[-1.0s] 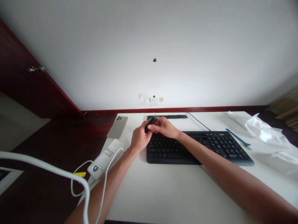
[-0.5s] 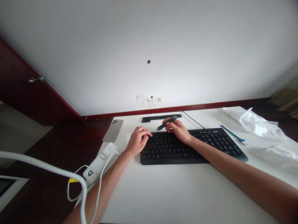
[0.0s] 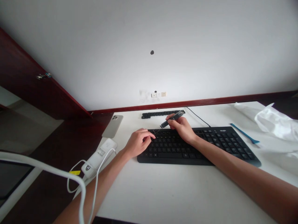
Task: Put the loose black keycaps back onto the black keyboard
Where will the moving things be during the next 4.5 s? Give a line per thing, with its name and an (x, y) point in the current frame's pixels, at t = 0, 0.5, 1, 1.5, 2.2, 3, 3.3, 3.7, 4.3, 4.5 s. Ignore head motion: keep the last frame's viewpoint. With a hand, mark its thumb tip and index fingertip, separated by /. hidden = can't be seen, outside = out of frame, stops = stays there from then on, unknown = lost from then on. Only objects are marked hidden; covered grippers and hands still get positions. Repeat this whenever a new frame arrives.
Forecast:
black keycap puller: (172, 119) (169, 124) (166, 122) (157, 126) (163, 129) (149, 131) (154, 124) (166, 124) (155, 131) (157, 129)
left hand: (149, 136)/(155, 140) (151, 139)/(156, 141) (151, 140)/(156, 141) (150, 139)/(154, 140) (156, 141)/(156, 140) stops
right hand: (167, 121)/(166, 120) (165, 125)/(165, 125) (161, 130)/(159, 125) (157, 136)/(154, 135) (161, 138)/(157, 137) (152, 139)/(156, 140) (153, 134)/(156, 135) (160, 134)/(159, 134) (156, 140)/(153, 138) (157, 140)/(154, 139)

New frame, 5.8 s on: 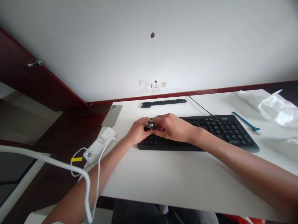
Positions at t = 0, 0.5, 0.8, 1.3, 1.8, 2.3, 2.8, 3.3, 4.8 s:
black keycap puller: (151, 125) (164, 116) (166, 115) (170, 114) (164, 116) (135, 104) (134, 104) (133, 104) (136, 105)
left hand: (155, 129)/(153, 129) (157, 129)/(157, 129) (156, 129)/(157, 129) (156, 129)/(157, 129) (156, 126)/(155, 113) (139, 110)/(139, 113) unknown
right hand: (154, 131)/(155, 130) (159, 126)/(157, 126) (161, 125)/(158, 126) (165, 125)/(160, 123) (158, 122)/(155, 117) (157, 130)/(154, 131) (169, 111)/(168, 111) (165, 113)/(162, 113) (148, 114)/(147, 111)

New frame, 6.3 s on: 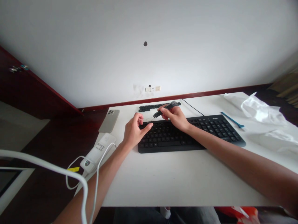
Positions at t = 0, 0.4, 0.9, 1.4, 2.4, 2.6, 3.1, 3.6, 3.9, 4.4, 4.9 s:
black keycap puller: (164, 110) (169, 109) (169, 110) (166, 112) (163, 113) (162, 122) (173, 117) (157, 119) (160, 113) (167, 117) (163, 120)
left hand: (151, 124)/(144, 121) (160, 136)/(160, 130) (165, 144)/(161, 131) (166, 148)/(160, 130) (158, 136)/(157, 130) (158, 136)/(156, 131) (157, 135)/(157, 132) (156, 136)/(159, 134) (156, 142)/(161, 130) (162, 151)/(159, 130) (164, 151)/(159, 130)
right hand: (161, 108)/(159, 112) (166, 106)/(166, 113) (165, 107)/(166, 112) (163, 110)/(164, 114) (158, 123)/(160, 123) (160, 131)/(162, 132) (170, 125)/(163, 123) (156, 127)/(163, 127) (157, 120)/(165, 123) (165, 126)/(163, 126) (159, 128)/(164, 127)

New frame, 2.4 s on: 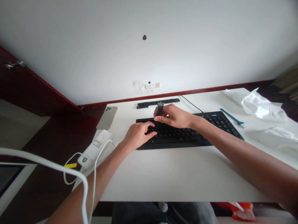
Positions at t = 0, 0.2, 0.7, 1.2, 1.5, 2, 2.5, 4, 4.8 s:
black keycap puller: (160, 110) (159, 119) (170, 113) (154, 116) (157, 109) (164, 114) (159, 117) (166, 111) (157, 109)
left hand: (155, 133)/(154, 127) (155, 133)/(154, 128) (155, 132)/(154, 129) (153, 133)/(156, 131) (153, 139)/(158, 127) (159, 148)/(156, 127) stops
right hand: (155, 120)/(157, 120) (157, 128)/(159, 129) (166, 122)/(161, 120) (153, 124)/(160, 125) (153, 117)/(162, 120) (161, 123)/(160, 123) (156, 125)/(161, 124) (163, 120)/(160, 120) (153, 117)/(163, 119)

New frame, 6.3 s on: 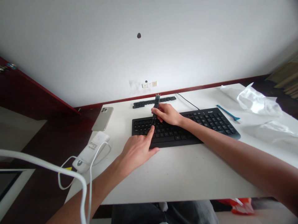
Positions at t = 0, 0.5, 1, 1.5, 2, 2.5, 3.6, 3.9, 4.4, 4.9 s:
black keycap puller: (156, 106) (152, 108) (160, 108) (161, 107) (154, 108) (157, 111) (153, 114) (163, 108) (152, 111) (157, 106)
right hand: (152, 109)/(155, 114) (148, 117)/(154, 119) (155, 118)/(155, 119) (156, 116)/(156, 118) (149, 120)/(153, 121) (154, 122)/(153, 123) (152, 125)/(153, 125) (160, 118)/(156, 119) (150, 124)/(153, 122) (154, 116)/(155, 116)

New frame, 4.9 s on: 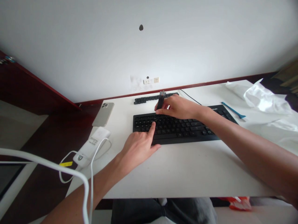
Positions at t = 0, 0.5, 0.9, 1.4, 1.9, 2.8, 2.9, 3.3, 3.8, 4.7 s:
black keycap puller: (160, 102) (163, 100) (166, 101) (168, 101) (168, 101) (166, 103) (161, 108) (169, 107) (154, 109) (168, 112)
left hand: (158, 144)/(154, 122) (158, 144)/(156, 121) (159, 144)/(159, 124) (160, 143)/(157, 120) (163, 145)/(159, 122) (161, 143)/(159, 123) (163, 145)/(159, 123) stops
right hand: (157, 112)/(157, 112) (159, 112)/(159, 113) (162, 112)/(161, 114) (163, 113)/(163, 113) (163, 113)/(163, 113) (161, 117)/(159, 115) (160, 121)/(157, 119) (167, 119)/(160, 117) (153, 120)/(162, 121) (165, 123)/(160, 121)

